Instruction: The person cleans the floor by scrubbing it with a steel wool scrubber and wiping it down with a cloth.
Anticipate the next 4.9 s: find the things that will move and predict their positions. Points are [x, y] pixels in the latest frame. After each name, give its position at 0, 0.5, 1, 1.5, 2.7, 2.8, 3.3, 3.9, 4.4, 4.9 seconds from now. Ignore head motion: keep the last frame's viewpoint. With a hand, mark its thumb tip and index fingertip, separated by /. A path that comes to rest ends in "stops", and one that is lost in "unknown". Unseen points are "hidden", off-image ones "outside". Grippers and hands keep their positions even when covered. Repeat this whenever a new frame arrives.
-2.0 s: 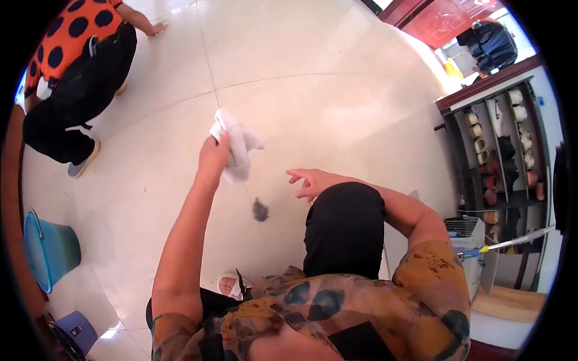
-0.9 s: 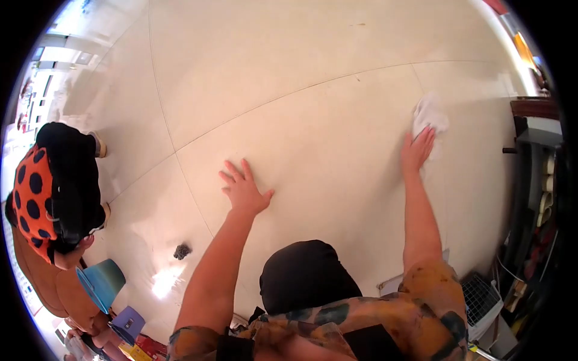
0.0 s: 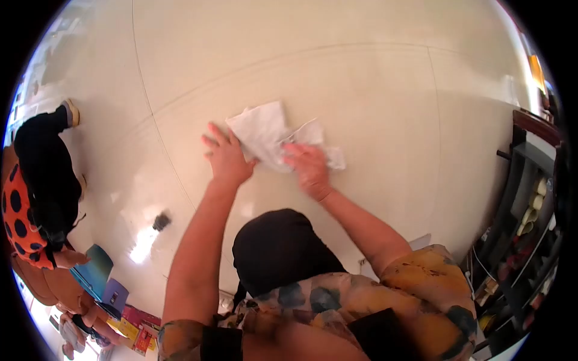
white cloth: [275, 135] [365, 139] [189, 188] [322, 169] [142, 210] [183, 189] [127, 257] [128, 136] [126, 266] [163, 248]
steel wool scrubber: [162, 221] [162, 221] [162, 221] [171, 277] [144, 275] [142, 264] stops
left hand: [251, 160]/[228, 124] [192, 225]/[184, 213] [169, 232]/[159, 220] [173, 281]/[170, 276] [145, 276]/[138, 275] [144, 265]/[137, 264] [147, 262]/[138, 260] stops
right hand: [296, 161]/[287, 155] [391, 164]/[402, 138] [217, 205]/[201, 189] [327, 207]/[329, 185] [158, 224]/[150, 213] [183, 196]/[184, 183] [127, 253]/[124, 248] [126, 148]/[125, 134] [121, 250]/[117, 252] [180, 261]/[174, 259]

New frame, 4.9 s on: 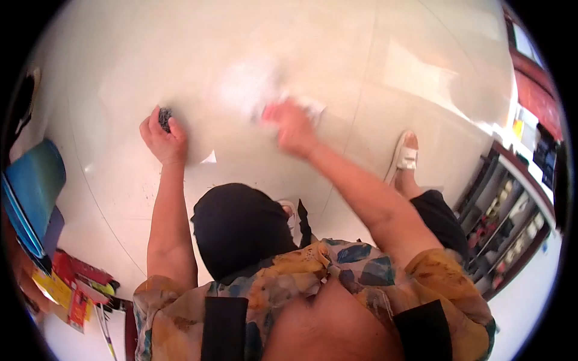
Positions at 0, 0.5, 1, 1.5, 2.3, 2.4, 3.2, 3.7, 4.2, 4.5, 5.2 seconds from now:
white cloth: [257, 92] [411, 126] [343, 176] [416, 136] [398, 178] [365, 198] [380, 220] [381, 234] [383, 228] [374, 194] [259, 193]
steel wool scrubber: [165, 120] [165, 120] [215, 145] [245, 260] [286, 276] [290, 278] hidden hidden hidden hidden [213, 297]
left hand: [171, 118]/[158, 106] [173, 118]/[159, 109] [228, 146]/[215, 132] [252, 255]/[244, 248] [291, 273]/[288, 263] [294, 279]/[291, 270] unknown
right hand: [285, 122]/[273, 116] [405, 129]/[409, 117] [360, 173]/[357, 166] [397, 151]/[403, 140] [391, 193]/[394, 185] [368, 209]/[368, 202] [387, 226]/[386, 221] [378, 251]/[377, 242] [368, 232]/[380, 224] [358, 210]/[368, 198] [264, 210]/[261, 191]

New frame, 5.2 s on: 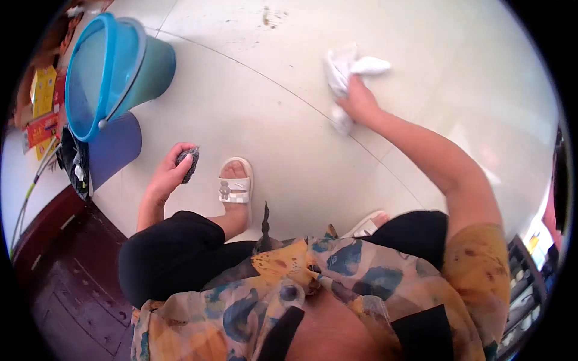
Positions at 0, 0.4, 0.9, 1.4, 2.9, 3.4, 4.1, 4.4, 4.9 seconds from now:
white cloth: [347, 74] [320, 64] [264, 74] [290, 65] outside [187, 71] [224, 47] [192, 95] [184, 84]
steel wool scrubber: [188, 162] [187, 117] [189, 105] [191, 107] [190, 109] [193, 108] [165, 158] [185, 219] [169, 208]
left hand: [191, 155]/[196, 149] [184, 115]/[180, 107] [186, 105]/[176, 94] [187, 105]/[177, 92] [188, 104]/[179, 92] [188, 107]/[180, 95] [158, 155]/[156, 149] [176, 214]/[177, 206] [162, 208]/[157, 201]
right hand: [336, 99]/[348, 76] [338, 76]/[343, 53] [258, 91]/[270, 68] [284, 85]/[302, 68] outside [215, 72]/[197, 68] [240, 66]/[234, 46] [205, 93]/[197, 83] [200, 84]/[185, 77]

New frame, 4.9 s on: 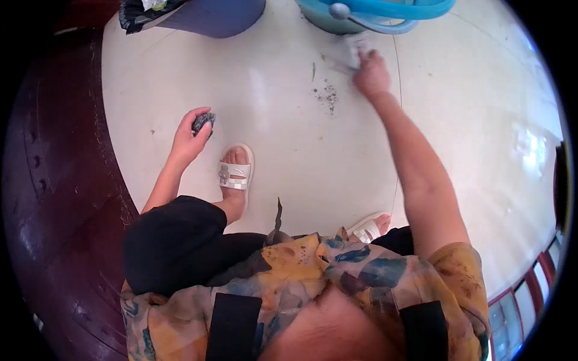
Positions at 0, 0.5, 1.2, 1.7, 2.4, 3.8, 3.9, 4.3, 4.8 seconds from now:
white cloth: [352, 51] [396, 105] [317, 107] [305, 107] outside hidden hidden [389, 128] [315, 91]
steel wool scrubber: [203, 123] [240, 70] [224, 71] stops
left hand: [207, 123]/[207, 110] [242, 85]/[252, 68] [280, 124]/[298, 103] [286, 113]/[293, 102] unknown
right hand: [363, 71]/[359, 49] [399, 127]/[408, 106] [325, 139]/[325, 115] [286, 129]/[296, 117] unknown

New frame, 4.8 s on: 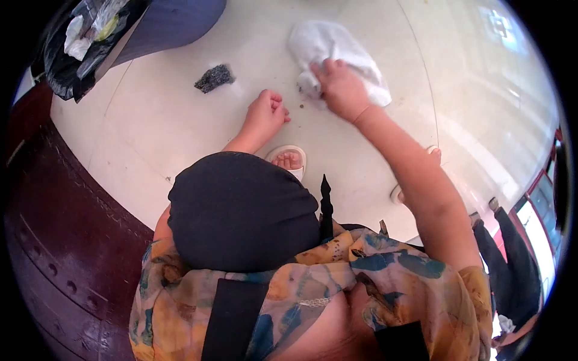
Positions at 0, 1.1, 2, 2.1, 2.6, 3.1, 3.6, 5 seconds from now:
white cloth: [334, 56] hidden [389, 87] [381, 79] [289, 89] [312, 161] hidden [466, 173]
steel wool scrubber: [214, 79] [214, 79] [187, 102] [186, 103] [194, 107] [195, 103] [193, 101] [268, 83]

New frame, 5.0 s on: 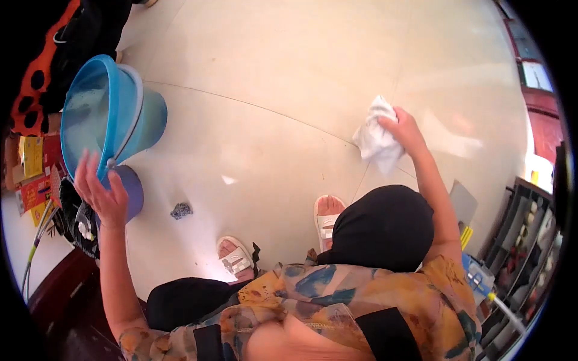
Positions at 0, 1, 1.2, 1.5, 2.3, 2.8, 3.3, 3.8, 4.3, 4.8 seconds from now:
white cloth: [379, 135] [224, 163] [268, 120] [402, 122] [368, 58] [324, 138] [367, 220] [433, 173] [415, 223] [388, 259]
left hand: [111, 167]/[97, 151] [116, 132]/[106, 129] [115, 135]/[105, 132] [110, 140]/[99, 139] [109, 141]/[99, 140] [110, 137]/[100, 138] [111, 134]/[100, 136] [111, 132]/[96, 135] [111, 133]/[98, 132] [118, 131]/[105, 137]
right hand: [381, 120]/[385, 113] [217, 178]/[209, 186] [292, 119]/[273, 119] [400, 124]/[402, 113] [365, 54]/[369, 45] [337, 130]/[326, 120] [378, 221]/[374, 222] [437, 181]/[439, 172] [426, 223]/[428, 216] [391, 265]/[394, 262]

